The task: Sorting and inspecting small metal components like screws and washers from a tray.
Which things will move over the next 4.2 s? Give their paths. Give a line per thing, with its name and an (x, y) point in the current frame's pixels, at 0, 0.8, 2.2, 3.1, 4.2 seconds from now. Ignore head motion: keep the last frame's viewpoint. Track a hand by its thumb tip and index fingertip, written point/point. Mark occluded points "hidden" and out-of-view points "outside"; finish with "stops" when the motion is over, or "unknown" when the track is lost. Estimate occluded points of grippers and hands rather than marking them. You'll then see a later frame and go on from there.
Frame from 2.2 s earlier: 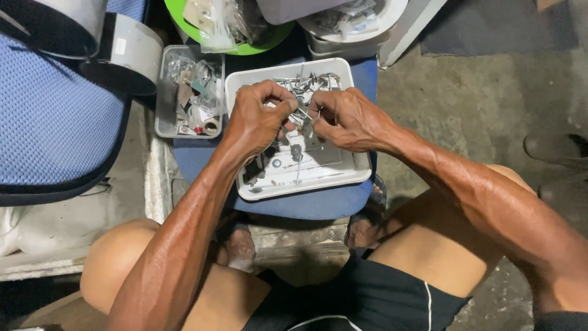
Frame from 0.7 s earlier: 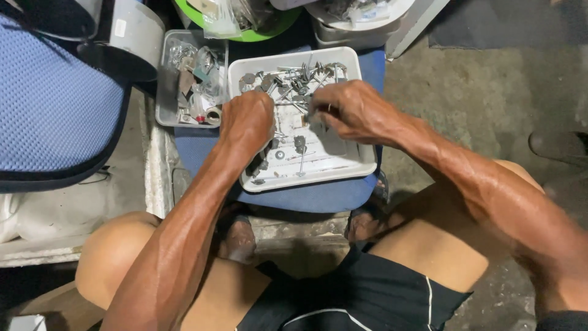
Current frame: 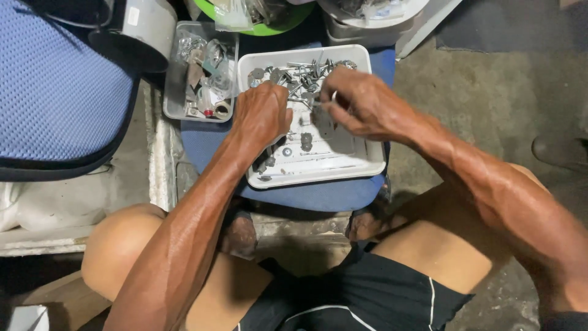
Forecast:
metal screw with washer: (319, 103) (355, 63) (339, 69) (328, 73) (326, 81)
left hand: (281, 114)/(277, 113) (270, 80)/(289, 76) (317, 78)/(315, 78) (323, 73)/(326, 78) (327, 88)/(320, 80)
right hand: (328, 103)/(329, 101) (361, 64)/(362, 64) (348, 72)/(348, 63) (331, 76)/(330, 65) (333, 82)/(336, 82)

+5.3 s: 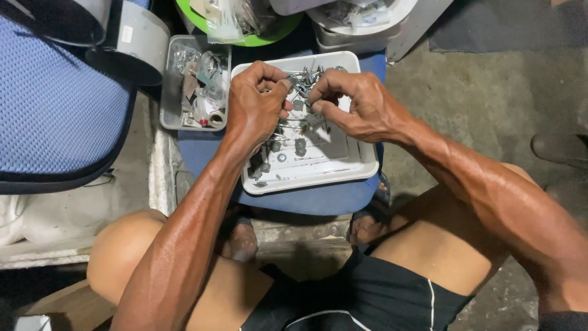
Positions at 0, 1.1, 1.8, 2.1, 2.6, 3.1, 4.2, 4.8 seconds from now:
metal screw with washer: (310, 107) (309, 103) (331, 150) stops
left hand: (283, 83)/(284, 79) (292, 90)/(294, 85) (287, 97)/(291, 98) (284, 133)/(291, 142) (294, 139)/(291, 155) (290, 138)/(294, 154) (305, 112)/(311, 109) (297, 98)/(301, 97)
right hand: (316, 103)/(311, 101) (315, 106)/(312, 99) (343, 89)/(336, 89) (317, 108)/(320, 108) (335, 103)/(331, 100) (344, 99)/(342, 96) (319, 113)/(323, 117) (317, 110)/(328, 107)

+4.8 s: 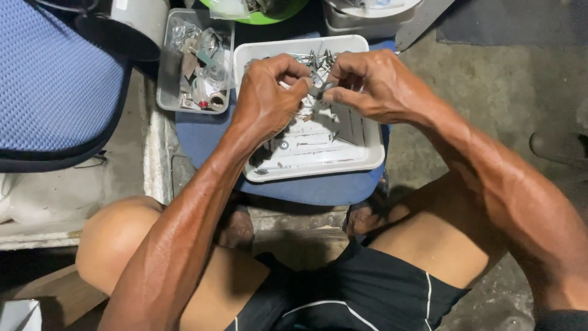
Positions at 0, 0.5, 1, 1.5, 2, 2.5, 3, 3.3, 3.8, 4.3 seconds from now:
metal screw with washer: (318, 91) (304, 131) (304, 131) (304, 131) (304, 131) hidden hidden hidden hidden hidden
metal screw with washer: hidden hidden hidden (343, 73) (313, 139) stops
metal screw with washer: hidden hidden hidden hidden hidden hidden (323, 64) (323, 86) (317, 82) hidden
left hand: (305, 81)/(309, 80) (260, 98)/(268, 114) (267, 89)/(278, 108) (289, 82)/(294, 105) (298, 82)/(291, 93) (263, 81)/(274, 93) (308, 68)/(316, 77) (316, 86)/(317, 101) (312, 79)/(312, 79) (264, 113)/(269, 120)
right hand: (325, 95)/(337, 93) (343, 77)/(345, 82) (353, 82)/(349, 61) (358, 83)/(355, 85) (343, 85)/(343, 87) (298, 120)/(301, 124) (337, 58)/(334, 55) (328, 88)/(325, 84) (317, 76)/(324, 74) (337, 108)/(329, 103)

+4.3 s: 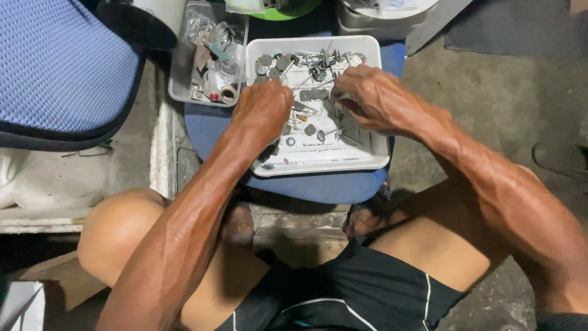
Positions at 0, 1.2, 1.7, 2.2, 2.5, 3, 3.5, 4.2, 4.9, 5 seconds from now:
metal screw with washer: hidden hidden hidden (334, 80) (327, 91) (325, 87) (328, 94) hidden hidden hidden
left hand: (275, 107)/(280, 115) (288, 102)/(296, 100) (309, 78)/(312, 82) (304, 115)/(308, 110) (311, 99)/(312, 104) (306, 80)/(312, 78) (308, 82)/(314, 80) (301, 84)/(303, 92) (344, 63)/(334, 72) (340, 52)/(305, 54)
right hand: (347, 106)/(339, 100) (353, 93)/(352, 87) (329, 102)/(329, 77) (342, 80)/(342, 75) (338, 96)/(332, 86) (335, 92)/(327, 84) (335, 96)/(328, 91) (349, 109)/(344, 93) (353, 46)/(359, 29) (359, 39)/(361, 26)

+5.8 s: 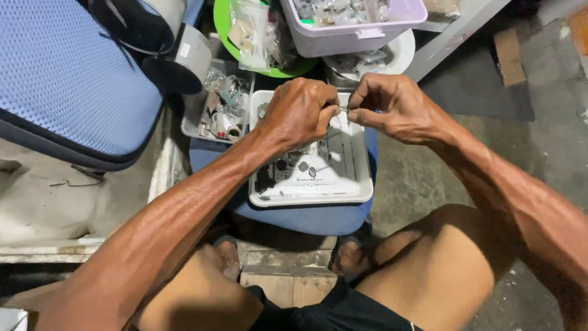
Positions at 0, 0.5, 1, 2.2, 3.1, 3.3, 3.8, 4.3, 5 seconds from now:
metal screw with washer: (345, 109) (335, 118) hidden hidden hidden hidden hidden hidden hidden
metal screw with washer: hidden hidden hidden (326, 107) (328, 121) (318, 142) hidden hidden hidden
metal screw with washer: hidden hidden hidden hidden hidden hidden hidden (340, 103) (333, 121)
left hand: (331, 109)/(332, 110) (338, 113)/(340, 105) (284, 115)/(286, 120) (315, 111)/(319, 116) (318, 130)/(312, 125) (304, 132)/(303, 126) (293, 129)/(291, 128) (314, 118)/(319, 116) (330, 121)/(328, 120)
right hand: (351, 115)/(350, 106) (336, 118)/(345, 117) (342, 141)/(340, 138) (336, 109)/(332, 97) (339, 113)/(343, 115) (340, 129)/(343, 130) (324, 116)/(317, 104) (344, 107)/(340, 94) (337, 119)/(338, 122)

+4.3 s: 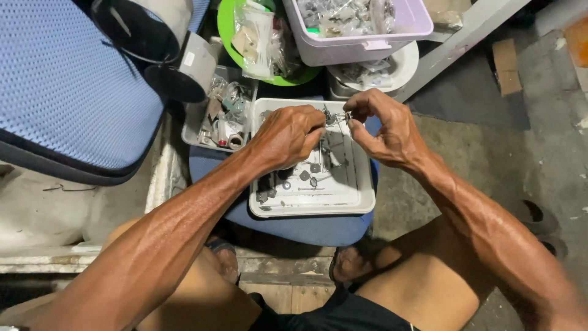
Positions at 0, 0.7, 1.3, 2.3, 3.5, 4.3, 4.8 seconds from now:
metal screw with washer: (347, 117) (339, 134) hidden hidden hidden hidden hidden
left hand: (319, 130)/(324, 128) (336, 135)/(334, 133) (308, 125)/(303, 126) (315, 126)/(320, 129) (307, 125)/(313, 95) (325, 126)/(329, 126) (333, 123)/(336, 127)
right hand: (351, 121)/(347, 107) (343, 133)/(344, 135) (327, 134)/(327, 129) (340, 123)/(338, 111) (319, 187)/(315, 180) (351, 114)/(349, 102) (353, 119)/(349, 120)

